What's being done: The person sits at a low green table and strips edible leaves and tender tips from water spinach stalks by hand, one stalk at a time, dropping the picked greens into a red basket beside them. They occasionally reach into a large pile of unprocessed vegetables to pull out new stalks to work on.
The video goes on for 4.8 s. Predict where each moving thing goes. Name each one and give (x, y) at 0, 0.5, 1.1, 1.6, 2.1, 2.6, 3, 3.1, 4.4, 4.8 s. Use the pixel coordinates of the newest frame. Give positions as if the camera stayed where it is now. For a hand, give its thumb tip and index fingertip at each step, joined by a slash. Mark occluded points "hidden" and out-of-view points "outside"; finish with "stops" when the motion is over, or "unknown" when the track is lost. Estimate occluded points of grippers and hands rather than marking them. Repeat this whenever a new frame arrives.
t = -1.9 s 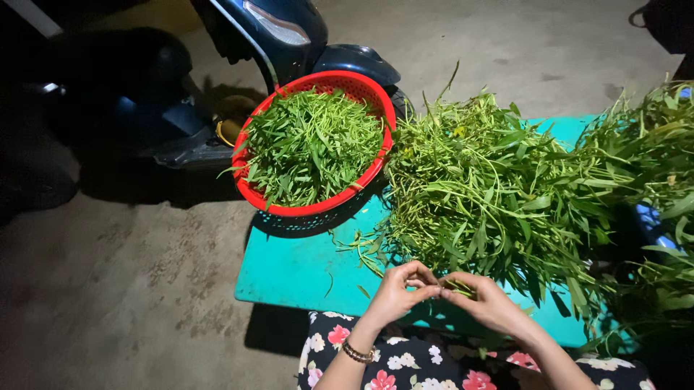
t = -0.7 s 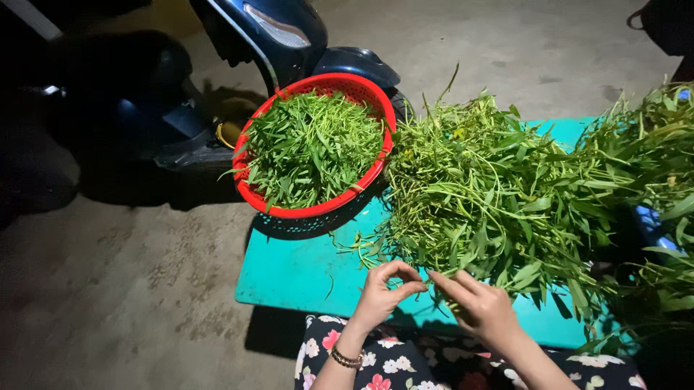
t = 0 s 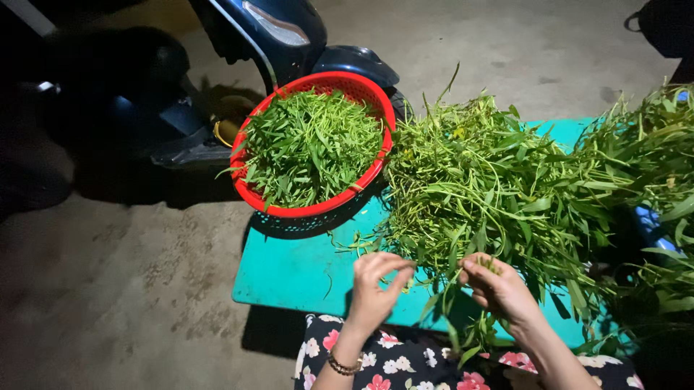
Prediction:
bunch of picked water spinach tips: (484, 303) (471, 308) (498, 298) (510, 293) (511, 296) (509, 294) (472, 299) (470, 297) (481, 311) (486, 308)
water spinach stalk: hidden hidden hidden hidden (437, 258) (431, 259) (434, 276) (436, 276) (451, 287) (406, 277)
left hand: (411, 272)/(410, 265) (432, 287)/(429, 284) (393, 256)/(389, 241) (390, 235)/(385, 226) (427, 258)/(423, 252) (403, 270)/(400, 268) (427, 282)/(427, 278) (429, 282)/(428, 278) (445, 288)/(444, 283) (420, 272)/(416, 267)
right hand: (470, 262)/(466, 265) (452, 277)/(451, 280) (505, 250)/(497, 254) (480, 265)/(482, 265) (477, 267)/(477, 267) (485, 264)/(485, 260) (453, 294)/(440, 264) (453, 294)/(442, 264) (468, 273)/(461, 272) (484, 262)/(476, 258)

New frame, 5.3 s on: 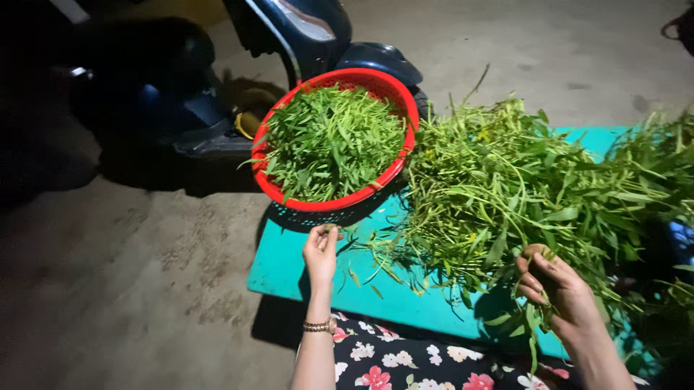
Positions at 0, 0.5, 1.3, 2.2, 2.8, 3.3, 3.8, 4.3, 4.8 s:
bunch of picked water spinach tips: (531, 303) (534, 295) (508, 304) (482, 327) (479, 331) (518, 312) (500, 285) (499, 272) (490, 293)
water spinach stalk: hidden hidden hidden hidden hidden hidden (449, 259) (423, 251) (441, 272)
left hand: (334, 229)/(333, 226) (351, 241)/(343, 228) (412, 268)/(402, 264) (460, 341)/(450, 329) (439, 288)/(439, 277) (377, 254)/(378, 239) (448, 259)/(443, 253) (385, 254)/(387, 250) (425, 277)/(420, 274)
right hand: (541, 256)/(530, 255) (537, 253)/(528, 252) (505, 260)/(497, 262) (458, 281)/(454, 284) (457, 297)/(451, 298) (516, 266)/(510, 266) (477, 276)/(473, 258) (478, 267)/(481, 246) (470, 283)/(464, 269)

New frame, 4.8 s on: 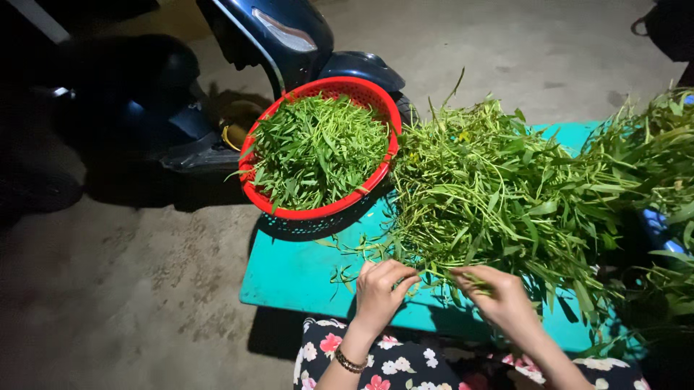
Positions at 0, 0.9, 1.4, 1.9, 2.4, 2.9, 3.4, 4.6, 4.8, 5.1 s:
bunch of picked water spinach tips: (483, 290) (486, 313) (491, 313) (522, 317) (521, 298) (499, 297) (502, 297) (469, 298) (467, 301) (497, 309)
water spinach stalk: (434, 273) (446, 291) (449, 299) hidden hidden hidden hidden hidden hidden hidden
water spinach stalk: hidden hidden hidden (440, 268) (439, 270) (442, 283) (394, 264) (419, 279) (424, 278) (382, 267)
left hand: (418, 279)/(413, 276) (429, 287)/(428, 279) (406, 274)/(405, 273) (432, 272)/(433, 264) (426, 273)/(420, 269) (423, 286)/(422, 281) (352, 256)/(350, 250) (404, 273)/(401, 269) (413, 278)/(411, 271) (385, 262)/(377, 253)
right hand: (463, 282)/(456, 268) (473, 268)/(464, 270) (486, 264)/(478, 265) (522, 256)/(513, 261) (492, 272)/(493, 275) (469, 281)/(468, 278) (471, 278)/(468, 273) (460, 304)/(446, 274) (453, 302)/(445, 276) (495, 257)/(486, 255)

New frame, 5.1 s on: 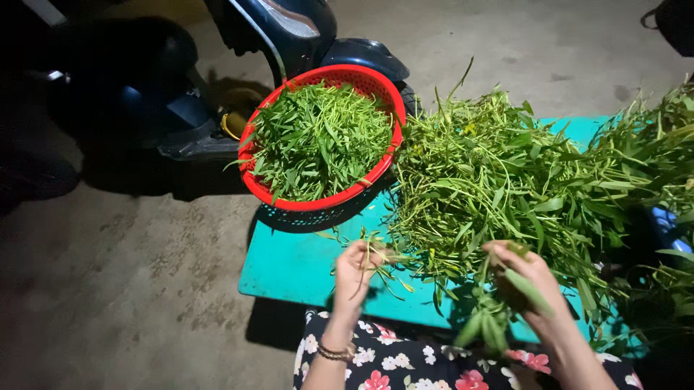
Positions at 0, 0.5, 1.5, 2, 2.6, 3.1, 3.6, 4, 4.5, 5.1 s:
bunch of picked water spinach tips: (496, 303) (481, 311) (477, 310) (527, 291) (507, 283) (525, 284) (471, 295) (496, 306) (478, 311) (530, 296)
water spinach stalk: hidden hidden hidden hidden (435, 254) (437, 269) (439, 288) (461, 299) (457, 301) hidden
left hand: (385, 255)/(377, 245) (447, 286)/(443, 281) (451, 294)/(457, 292) (369, 251)/(359, 233) (415, 257)/(416, 251) (410, 271)/(414, 269) (431, 291)/(432, 288) (384, 257)/(382, 242) (448, 295)/(453, 296) (377, 249)/(373, 235)
right hand: (496, 252)/(487, 249) (468, 270)/(463, 269) (480, 264)/(470, 263) (544, 247)/(532, 251) (481, 271)/(479, 269) (494, 264)/(490, 257) (454, 295)/(449, 282) (485, 260)/(479, 261) (465, 277)/(460, 279) (537, 246)/(527, 250)

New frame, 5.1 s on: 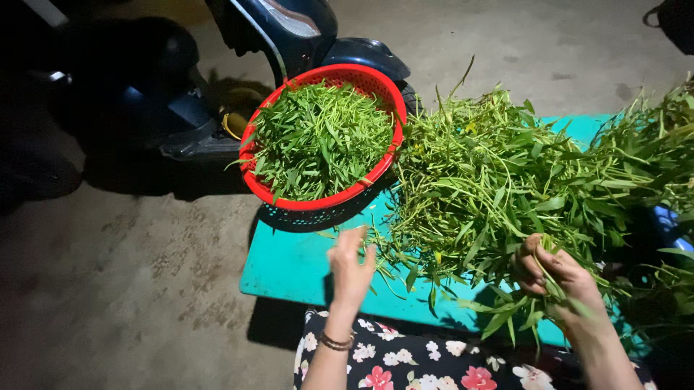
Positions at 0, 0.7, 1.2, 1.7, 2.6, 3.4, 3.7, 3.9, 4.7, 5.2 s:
bunch of picked water spinach tips: (531, 295) (525, 292) (513, 279) (507, 268) (467, 286) (488, 303) (517, 309) (528, 302) (471, 283) (469, 312)
water spinach stalk: hidden hidden hidden hidden hidden hidden hidden hidden (436, 269) (433, 295)
left hand: (378, 249)/(374, 234) (381, 231)/(374, 217) (432, 251)/(430, 246) (400, 247)/(396, 243) (420, 280)/(424, 274) (445, 285)/(443, 283) (379, 253)/(376, 243) (392, 252)/(392, 240) (393, 255)/(384, 222) (416, 282)/(415, 275)
right hand: (538, 245)/(529, 249) (501, 258)/(499, 258) (484, 270)/(481, 256) (489, 260)/(494, 237) (458, 285)/(451, 264) (472, 267)/(471, 268) (522, 250)/(512, 256) (530, 252)/(523, 257) (459, 284)/(455, 260) (467, 322)/(446, 298)

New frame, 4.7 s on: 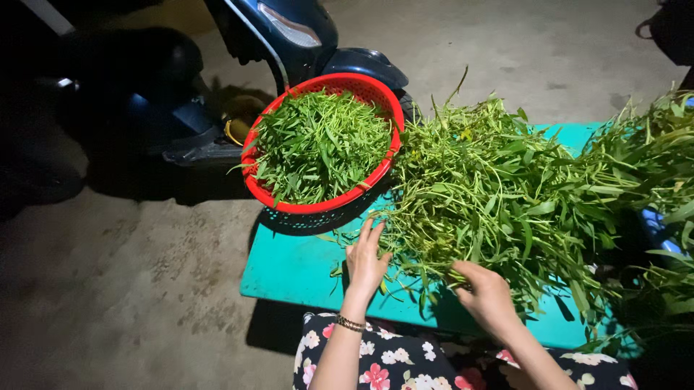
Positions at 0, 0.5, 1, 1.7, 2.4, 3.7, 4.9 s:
bunch of picked water spinach tips: (468, 287) (467, 316) (474, 307) (515, 321) (504, 327) (449, 289) hidden
water spinach stalk: (434, 273) (431, 299) (438, 294) (459, 318) (458, 335) hidden hidden
left hand: (392, 259)/(383, 227) (414, 286)/(414, 279) (419, 297)/(419, 291) (442, 294)/(448, 290) (459, 325)/(461, 325) (459, 303)/(461, 286) (349, 314)/(332, 309)
right hand: (457, 288)/(452, 265) (465, 326)/(444, 302) (462, 309)/(453, 287) (508, 286)/(499, 292) (494, 294)/(490, 306) (496, 260)/(471, 245) (502, 245)/(489, 243)

